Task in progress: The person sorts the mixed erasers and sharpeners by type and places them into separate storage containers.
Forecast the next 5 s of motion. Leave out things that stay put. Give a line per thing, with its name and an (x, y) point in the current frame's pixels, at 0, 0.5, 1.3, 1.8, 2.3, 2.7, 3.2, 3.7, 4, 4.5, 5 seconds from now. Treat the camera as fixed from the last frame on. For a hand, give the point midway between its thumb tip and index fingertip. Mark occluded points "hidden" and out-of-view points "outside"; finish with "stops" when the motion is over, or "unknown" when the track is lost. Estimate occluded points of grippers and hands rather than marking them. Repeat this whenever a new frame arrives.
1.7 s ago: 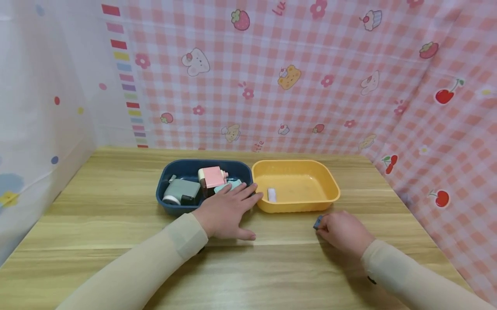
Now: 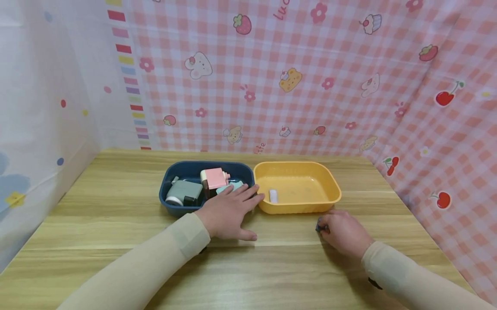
blue-gray eraser: (319, 226) (315, 224) (309, 212) (308, 201) (306, 195) (303, 191) (297, 186) (289, 181) (283, 179) (276, 173) (270, 170)
right hand: (316, 227) (311, 227) (305, 217) (304, 208) (303, 202) (299, 198) (295, 192) (286, 189) (279, 185) (273, 180) (267, 177)

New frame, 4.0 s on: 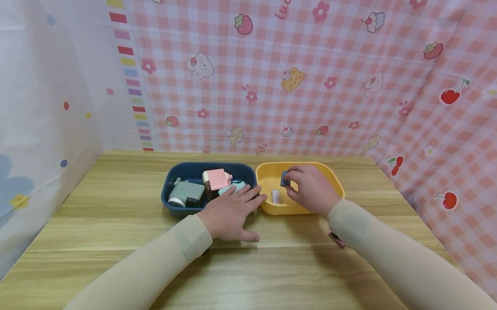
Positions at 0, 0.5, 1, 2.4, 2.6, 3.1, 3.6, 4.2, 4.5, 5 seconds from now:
blue-gray eraser: (285, 179) (278, 173) (272, 170) (271, 187) stops
right hand: (282, 186) (275, 181) (269, 178) (267, 176) (268, 175) (275, 178) (297, 190) (321, 206) (330, 212) (337, 231)

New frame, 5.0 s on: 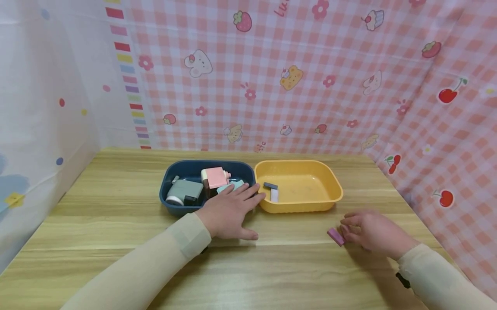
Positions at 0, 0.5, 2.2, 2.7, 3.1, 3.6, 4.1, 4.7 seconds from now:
dusty pink eraser: (345, 232) (345, 233) (344, 233) (344, 233) (344, 233) (344, 233) (340, 230) (340, 221)

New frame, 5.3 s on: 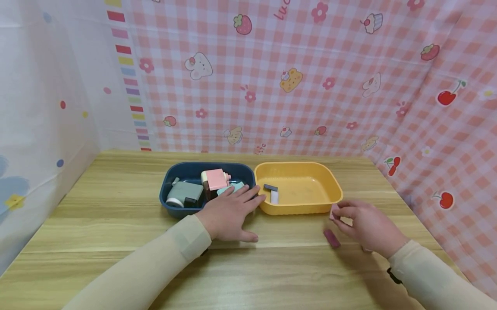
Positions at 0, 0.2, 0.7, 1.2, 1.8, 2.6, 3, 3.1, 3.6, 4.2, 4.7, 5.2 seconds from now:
dusty pink eraser: (335, 212) (331, 209) (324, 203) (317, 198) (310, 194) (301, 187) (298, 183) (297, 181) (293, 175) (290, 172) stops
right hand: (327, 218) (324, 215) (318, 209) (312, 204) (306, 201) (297, 194) (293, 190) (292, 189) (288, 182) (285, 179) stops

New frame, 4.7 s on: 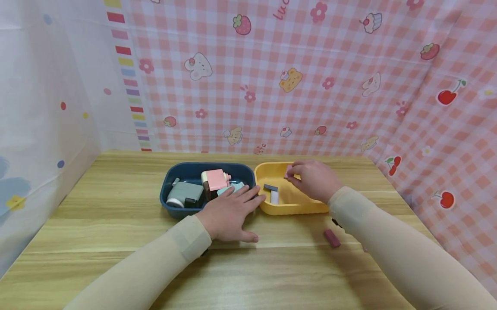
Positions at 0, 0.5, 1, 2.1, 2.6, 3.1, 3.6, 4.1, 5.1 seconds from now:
dusty pink eraser: (288, 172) (287, 174) hidden (290, 198) stops
right hand: (284, 179) (282, 181) (284, 180) (295, 183) (317, 192) (336, 204) (350, 231) (355, 244) (359, 248)

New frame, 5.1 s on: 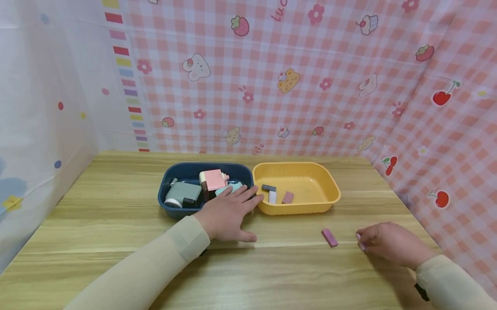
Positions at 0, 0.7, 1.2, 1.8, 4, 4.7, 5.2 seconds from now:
pale lilac eraser: (361, 242) (361, 242) (361, 241) (360, 238) (349, 208) (336, 197) (327, 191)
right hand: (356, 247) (355, 246) (355, 246) (353, 242) (342, 212) (328, 203) (319, 197)

